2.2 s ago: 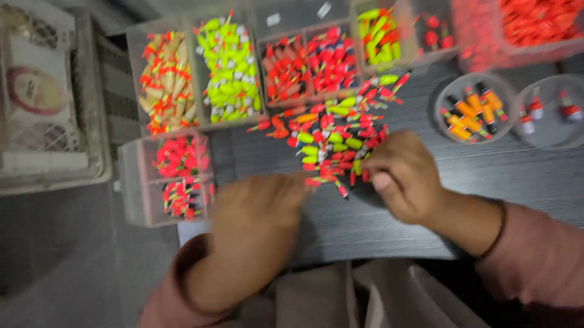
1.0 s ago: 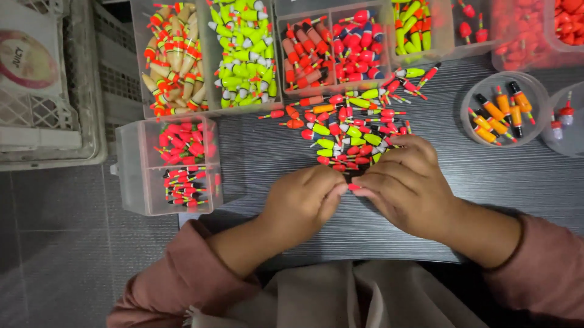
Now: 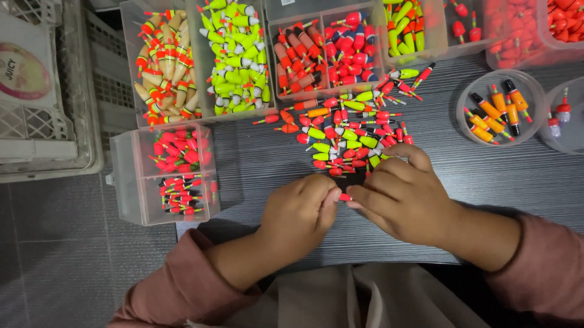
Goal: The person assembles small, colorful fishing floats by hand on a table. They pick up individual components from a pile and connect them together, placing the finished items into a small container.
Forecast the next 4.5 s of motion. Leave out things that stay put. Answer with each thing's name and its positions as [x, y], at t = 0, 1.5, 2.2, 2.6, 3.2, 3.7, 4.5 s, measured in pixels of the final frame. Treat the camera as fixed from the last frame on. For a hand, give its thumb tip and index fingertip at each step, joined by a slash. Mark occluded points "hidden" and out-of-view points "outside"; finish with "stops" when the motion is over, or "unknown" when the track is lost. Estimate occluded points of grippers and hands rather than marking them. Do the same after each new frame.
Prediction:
small red float: hidden hidden [391, 160] [380, 175] [398, 173] [399, 176] [313, 187]
left hand: [335, 193]/[329, 198] [160, 213]/[169, 221] [385, 164]/[376, 147] [389, 175]/[383, 170] [390, 176]/[386, 164] [394, 179]/[397, 168] [307, 194]/[302, 191]
right hand: [347, 201]/[351, 192] [397, 142]/[403, 132] [390, 161]/[390, 146] [395, 172]/[382, 169] [411, 161]/[396, 154] [410, 162]/[389, 152] [374, 194]/[366, 163]

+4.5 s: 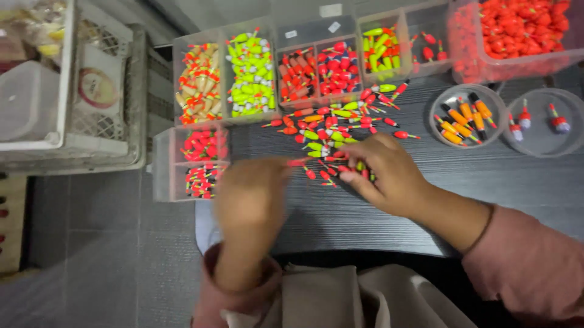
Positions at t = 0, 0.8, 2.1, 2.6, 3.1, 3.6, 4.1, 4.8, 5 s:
left hand: [289, 168]/[286, 166] [316, 174]/[317, 156] [326, 168]/[331, 179] [330, 173]/[333, 175] [197, 181]/[202, 171] [229, 178]/[224, 166] [341, 163]/[340, 160] [335, 164]/[338, 168] [338, 166]/[341, 170]
right hand: [344, 173]/[338, 149] [335, 173]/[335, 164] [341, 174]/[342, 158] [345, 170]/[344, 164] [356, 173]/[356, 159] [352, 167]/[360, 163] [350, 168]/[349, 162] [351, 166]/[348, 161] [355, 168]/[354, 170]

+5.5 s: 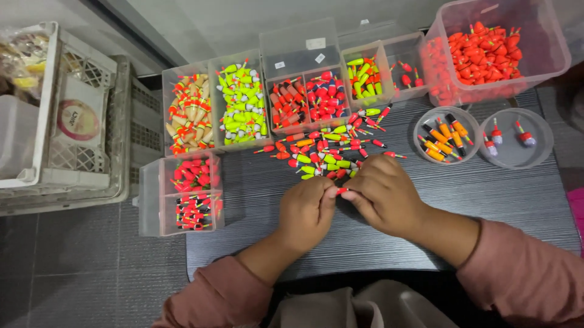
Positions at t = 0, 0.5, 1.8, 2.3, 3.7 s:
red float with yellow stem: hidden hidden [351, 191] [343, 183] [349, 177]
left hand: [333, 189]/[334, 193] [328, 185]/[330, 188] [170, 195]/[155, 187] [336, 208]/[334, 177] [346, 180]/[347, 171]
right hand: [345, 193]/[345, 186] [342, 192]/[342, 185] [364, 195]/[357, 187] [352, 187]/[355, 179] [357, 181]/[356, 182]

